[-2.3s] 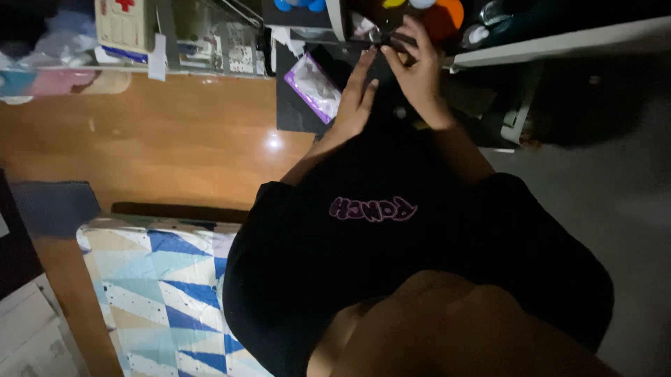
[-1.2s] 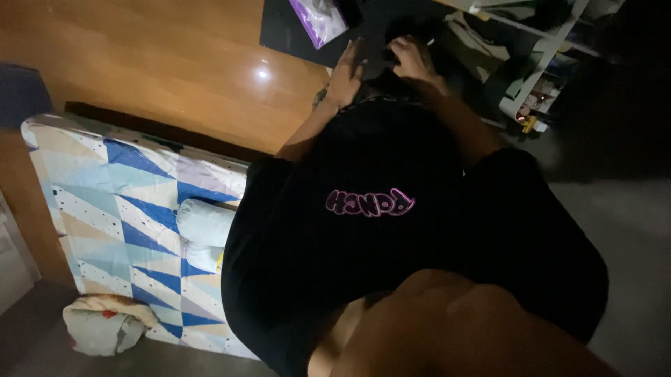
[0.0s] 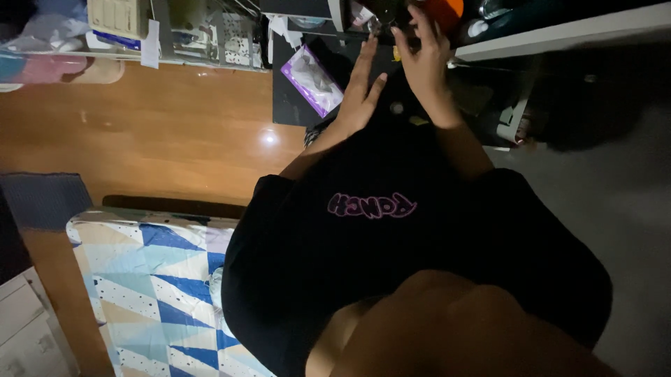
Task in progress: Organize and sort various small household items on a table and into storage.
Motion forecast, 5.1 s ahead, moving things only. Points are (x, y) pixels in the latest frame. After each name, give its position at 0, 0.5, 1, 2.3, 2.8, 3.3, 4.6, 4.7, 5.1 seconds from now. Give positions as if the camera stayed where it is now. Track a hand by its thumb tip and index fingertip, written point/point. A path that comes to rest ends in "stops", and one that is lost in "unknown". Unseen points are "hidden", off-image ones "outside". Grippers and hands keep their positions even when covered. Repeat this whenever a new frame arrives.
yellow tube: (418, 120) (418, 120) (418, 120) (418, 120) (418, 120) (390, 67) (425, 7) (425, 6) (426, 2)
small bottle with white cap: (396, 107) (393, 94) (381, 95) (389, 15) stops
small dark glass bottle: (386, 27) hidden hidden hidden hidden hidden (361, 5) stops
left hand: (385, 77)/(374, 38) (368, 87)/(359, 61) (364, 95)/(354, 73) (362, 85)/(357, 55) (367, 88)/(361, 76) (367, 82)/(360, 62) (385, 64)/(393, 26) stops
right hand: (395, 31)/(410, 6) (394, 94)/(396, 84) (383, 97)/(387, 89) (379, 58)/(387, 35) (403, 93)/(396, 80) (397, 76)/(397, 71) (403, 57)/(406, 30) (406, 56)/(403, 28) (400, 57)/(404, 23)

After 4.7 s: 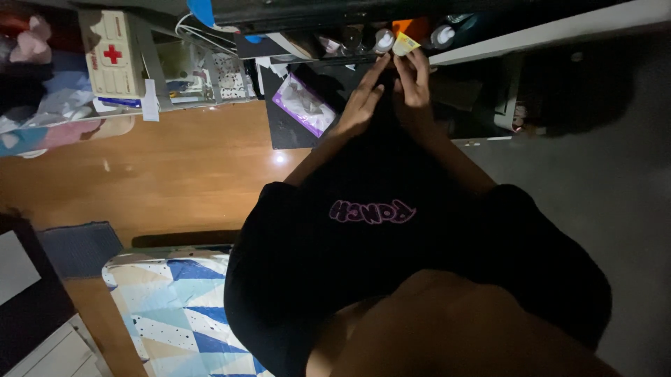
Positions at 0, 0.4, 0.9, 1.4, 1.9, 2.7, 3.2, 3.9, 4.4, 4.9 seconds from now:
blue tube: hidden hidden hidden hidden (403, 111) (363, 107) (364, 103) (334, 78) (321, 49) (323, 31)
dark round jar: hidden hidden hidden hidden hidden (408, 100) (389, 97) (375, 88) outside outside
left hand: (381, 89)/(384, 54) (381, 91)/(383, 55) (373, 101)/(376, 74) (374, 126)/(366, 110) (369, 131)/(360, 112) (361, 118)/(358, 108) (362, 111)/(359, 106) (347, 91)/(335, 83) (332, 57)/(316, 37) (328, 39)/(318, 15)
right hand: (400, 78)/(394, 56) (395, 80)/(395, 51) (408, 90)/(397, 83) (417, 129)/(414, 106) (399, 114)/(401, 105) (400, 102)/(401, 85) (391, 95)/(394, 82) (369, 106)/(371, 67) outside outside

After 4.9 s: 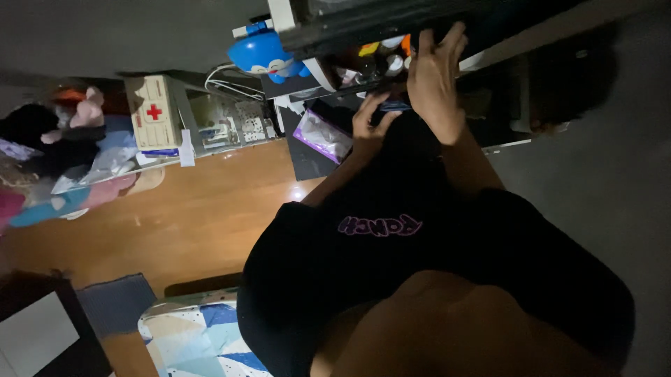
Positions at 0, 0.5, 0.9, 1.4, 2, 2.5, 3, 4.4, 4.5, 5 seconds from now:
blue tube: (394, 106) (398, 99) (396, 99) (396, 100) (388, 100) (386, 97) (382, 100) (401, 73) (404, 73) (407, 75)
yellow tube: hidden (407, 64) (405, 66) (404, 69) (402, 74) (404, 69) (409, 70) hidden hidden (419, 75)
left hand: (399, 111)/(389, 93) (402, 105)/(393, 88) (400, 106)/(392, 87) (400, 107)/(397, 89) (390, 108)/(388, 87) (393, 106)/(383, 82) (385, 106)/(376, 90) (387, 114)/(393, 87) (387, 110)/(393, 87) (383, 108)/(393, 90)
right hand: (420, 59)/(429, 27) (420, 61)/(420, 53) (407, 61)/(414, 52) (410, 64)/(414, 48) (419, 106)/(411, 86) (400, 100)/(405, 82) (402, 106)/(405, 77) (412, 84)/(412, 72) (410, 90)/(406, 77) (404, 107)/(401, 92)

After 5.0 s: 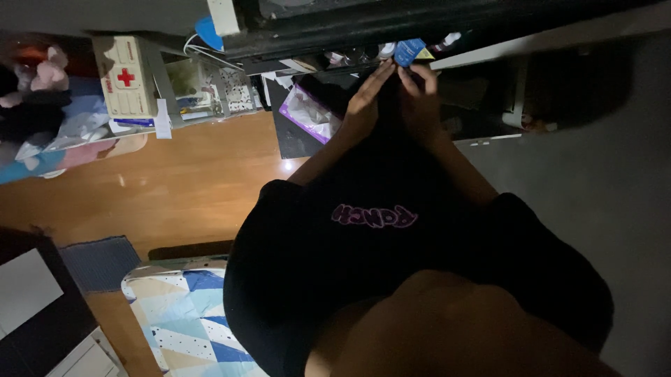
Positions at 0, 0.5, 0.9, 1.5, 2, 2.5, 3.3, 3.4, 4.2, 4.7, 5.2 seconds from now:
blue tube: (408, 51) (407, 55) (408, 53) (408, 48) (391, 39) (391, 39) (391, 39) hidden hidden hidden hidden
white cabinet door: (545, 38) (545, 38) (545, 38) (545, 38) (545, 38) (499, 26) (423, 32) (409, 35) (336, 54) (306, 73) hidden
left hand: (379, 85)/(392, 66) (384, 85)/(393, 66) (381, 85)/(390, 63) (387, 86)/(392, 61) (385, 89)/(391, 62) (368, 98)/(381, 63) (348, 103)/(353, 71) (341, 108)/(341, 75) (332, 106)/(311, 71) (330, 114)/(310, 88) (358, 124)/(349, 102)
right hand: (402, 87)/(400, 69) (395, 88)/(397, 68) (398, 88)/(401, 65) (396, 88)/(407, 60) (393, 89)/(406, 61) (400, 91)/(436, 62) (373, 100)/(389, 67) (370, 102)/(384, 68) (350, 102)/(349, 66) (341, 104)/(330, 75) (418, 123)/(409, 113)

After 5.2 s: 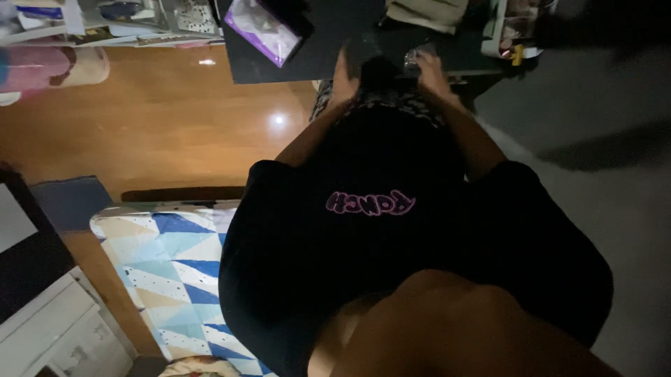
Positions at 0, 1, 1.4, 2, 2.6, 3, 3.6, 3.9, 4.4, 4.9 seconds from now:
beige wiping cloth: (425, 14) outside (420, 5) (376, 3) (332, 49) (333, 63) (349, 59) (361, 59) (373, 32) (368, 49)
clear plastic wrapper: (417, 57) (417, 57) (417, 57) (369, 26) (359, 11) (358, 4) (422, 18) (422, 33) (505, 1) (505, 1)
thin white stick: hidden outside outside outside outside outside (407, 1) (414, 15) stops
left hand: (356, 67)/(346, 38) (375, 72)/(362, 49) (373, 73)/(359, 52) (367, 67)/(350, 50) (338, 50)/(343, 50) (331, 62)/(337, 68) (347, 64)/(341, 56) (355, 65)/(347, 58) (368, 52)/(369, 45) (353, 82)/(347, 82)
right hand: (423, 68)/(414, 56) (410, 9)/(407, 8) (414, 54)/(416, 25) (371, 29)/(376, 22) (362, 56)/(357, 52) (366, 9)/outside (427, 30)/(430, 20) (432, 41)/(435, 28) (374, 70)/(383, 32) (381, 54)/(376, 35)

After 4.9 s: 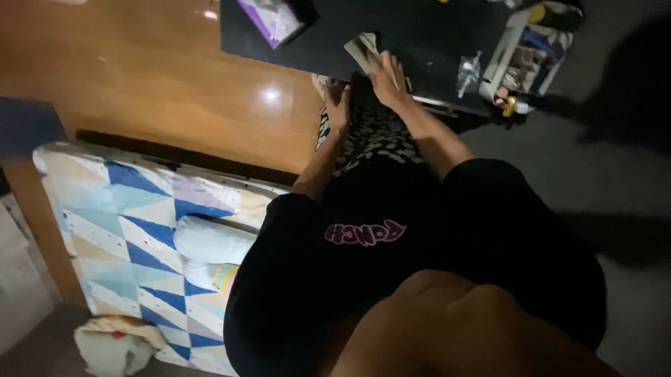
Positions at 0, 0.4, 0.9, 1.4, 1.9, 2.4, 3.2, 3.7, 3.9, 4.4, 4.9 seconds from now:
purple tissue pack: (270, 19) (270, 19) (365, 2) (357, 16) (284, 70) (287, 77) (326, 45) (348, 38) (352, 39) (375, 49) (407, 60)
beige wiping cloth: (372, 57) (436, 34) (468, 20) (459, 20) outside (331, 21) (378, 41) (396, 31) (478, 29) (432, 56) (458, 85)
left hand: (348, 85)/(341, 83) (359, 79)/(344, 78) (369, 13)/(348, 25) (350, 35)/(339, 26) (290, 105)/(283, 98) (286, 110)/(279, 104) (310, 75)/(309, 80) (329, 67)/(324, 75) (336, 69)/(331, 74) (353, 76)/(351, 76) (378, 86)/(375, 86)
right hand: (383, 65)/(383, 44) (428, 46)/(438, 33) (458, 31)/(473, 20) (451, 29)/(460, 15) (390, 7)/outside (327, 24)/(325, 12) (388, 22)/(389, 15) (398, 43)/(396, 31) (471, 42)/(480, 32) (436, 68)/(441, 51) (453, 97)/(459, 89)

